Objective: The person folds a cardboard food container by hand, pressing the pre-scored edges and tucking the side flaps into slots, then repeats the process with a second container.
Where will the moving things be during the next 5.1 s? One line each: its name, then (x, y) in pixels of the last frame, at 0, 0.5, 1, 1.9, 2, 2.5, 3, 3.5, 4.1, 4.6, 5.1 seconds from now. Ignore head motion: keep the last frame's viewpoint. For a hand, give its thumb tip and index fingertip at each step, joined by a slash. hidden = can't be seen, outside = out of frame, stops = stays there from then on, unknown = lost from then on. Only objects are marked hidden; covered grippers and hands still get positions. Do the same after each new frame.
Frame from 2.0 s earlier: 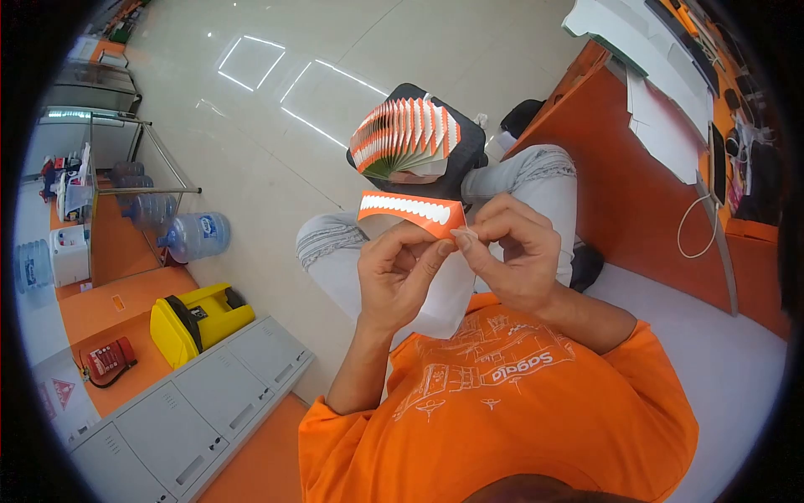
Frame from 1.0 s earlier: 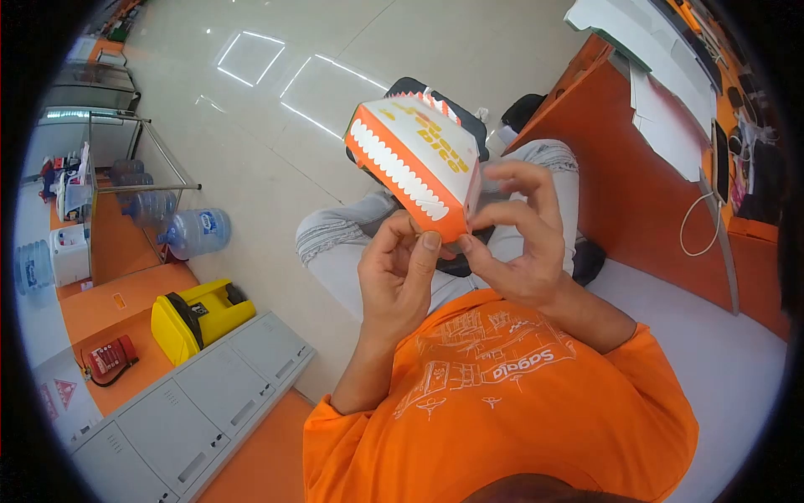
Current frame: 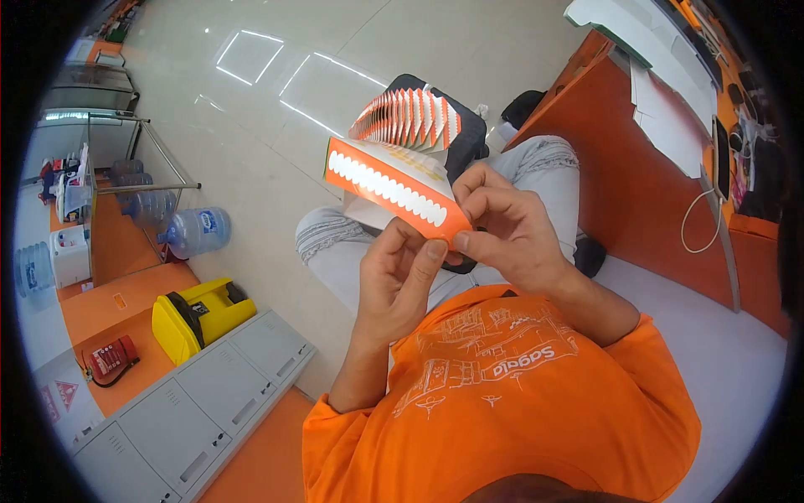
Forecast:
orange and white folded cardboard container: (396, 189) (383, 187) (386, 188) (409, 236) (409, 236) (397, 242) (403, 248) (404, 227) (414, 240) (410, 232) (409, 250)
left hand: (438, 245)/(444, 222) (441, 254)/(445, 222) (439, 249)/(443, 219) (413, 227)/(402, 226) (418, 226)/(405, 230) (423, 240)/(411, 231) (419, 241)/(403, 221) (409, 231)/(410, 223) (415, 241)/(414, 232) (417, 238)/(418, 221) (428, 250)/(423, 228)
right hand: (452, 248)/(455, 232) (454, 242)/(456, 237) (452, 238)/(457, 231) (450, 234)/(449, 221) (447, 231)/(447, 221) (439, 227)/(443, 223) (432, 230)/(438, 225) (433, 231)/(444, 228) (441, 230)/(449, 227) (440, 237)/(439, 229) (455, 248)/(445, 233)

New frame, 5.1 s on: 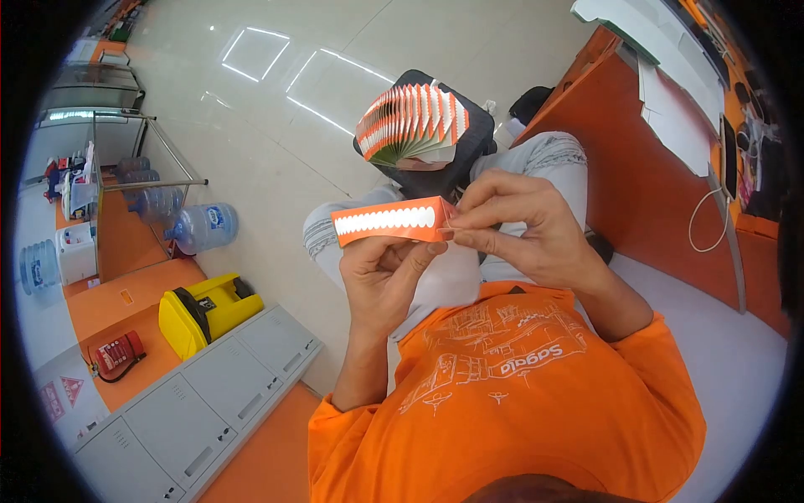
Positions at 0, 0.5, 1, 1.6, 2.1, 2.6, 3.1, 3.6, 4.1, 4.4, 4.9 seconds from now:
orange and white folded cardboard container: (417, 245) (434, 257) (431, 242) (443, 239) (440, 277) (438, 287) (450, 292) (486, 208) (478, 127) (440, 106) (445, 95)
left hand: (436, 246)/(431, 224) (435, 238)/(439, 217) (429, 232)/(429, 218) (392, 243)/(356, 219) (385, 212)/(392, 193) (403, 232)/(394, 195) (405, 222)/(405, 224) (449, 158)/(441, 181) (339, 123)/(330, 124) (362, 119)/(368, 122) (376, 121)/(364, 118)
right hand: (464, 244)/(453, 228) (458, 255)/(453, 235) (450, 246)/(454, 202) (456, 217)/(456, 191) (456, 228)/(460, 204) (447, 246)/(460, 242) (459, 224)/(460, 217) (488, 197)/(505, 138) (475, 163)/(485, 110) (419, 157)/(409, 112) (401, 150)/(398, 117)

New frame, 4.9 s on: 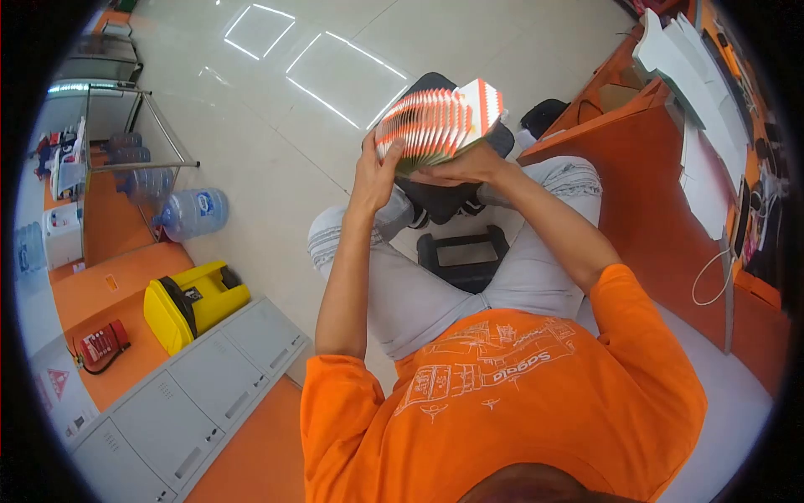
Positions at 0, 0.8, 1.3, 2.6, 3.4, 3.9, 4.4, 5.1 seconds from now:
orange and white folded cardboard container: (477, 116) (482, 146) hidden hidden hidden hidden hidden hidden
stack of nested cardboard containers: (427, 128) (444, 138) (447, 149) stops
printed cardboard container blank: hidden hidden hidden hidden hidden hidden (601, 183) (504, 164)
printed cardboard container blank: (688, 88) (688, 88) (688, 88) (699, 106) hidden hidden (566, 122) (661, 90)
left hand: (399, 138)/(382, 128) (421, 158)/(412, 130) (372, 173)/(348, 155) (305, 225)/(307, 214) (308, 221)/(306, 211) (519, 202)/(500, 149) (559, 188)/(566, 125) (451, 126)/(435, 96)
right hand: (422, 172)/(421, 132) (428, 194)/(422, 154) (740, 181)/(739, 170) (739, 185)/(734, 180) unknown

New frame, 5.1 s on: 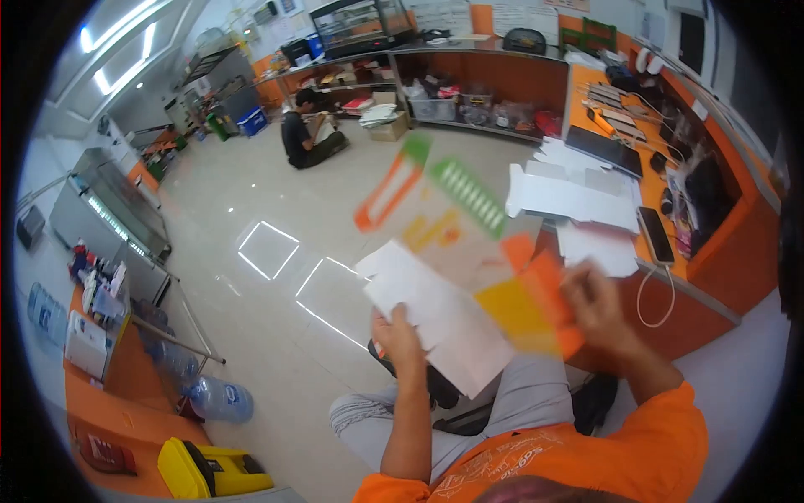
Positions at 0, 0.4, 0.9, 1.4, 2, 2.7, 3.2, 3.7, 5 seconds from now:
printed cardboard container blank: (433, 317) (414, 326) (424, 320) (428, 335) (444, 366) (410, 372) (445, 374) (454, 372) (426, 349)
printed cardboard container blank: (471, 239) (572, 149) (566, 193) stops
left hand: (400, 305)/(391, 293) (367, 327)/(358, 313) (406, 344)/(377, 334) (453, 369)/(403, 338) (390, 344)/(373, 339) (334, 395)/(301, 380) (425, 388)/(423, 386) (439, 397)/(442, 385) (426, 353)/(429, 351)
right hand: (567, 282)/(563, 283) (639, 193)/(635, 183) (521, 343)/(513, 291) (473, 331)/(461, 328) (459, 339)/(456, 336) (462, 362)/(452, 354) (459, 350)/(460, 349) (453, 359)/(454, 357) (454, 371)/(456, 348)

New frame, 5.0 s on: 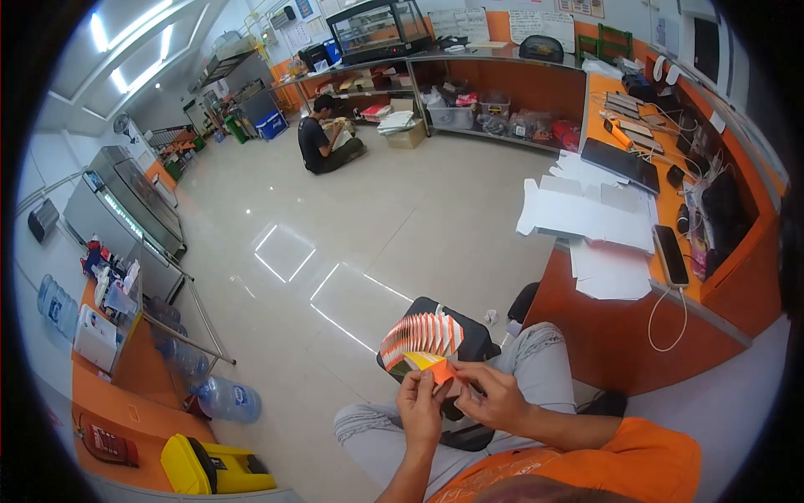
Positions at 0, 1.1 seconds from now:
left hand: (430, 373)/(433, 372) (443, 387)/(441, 380)

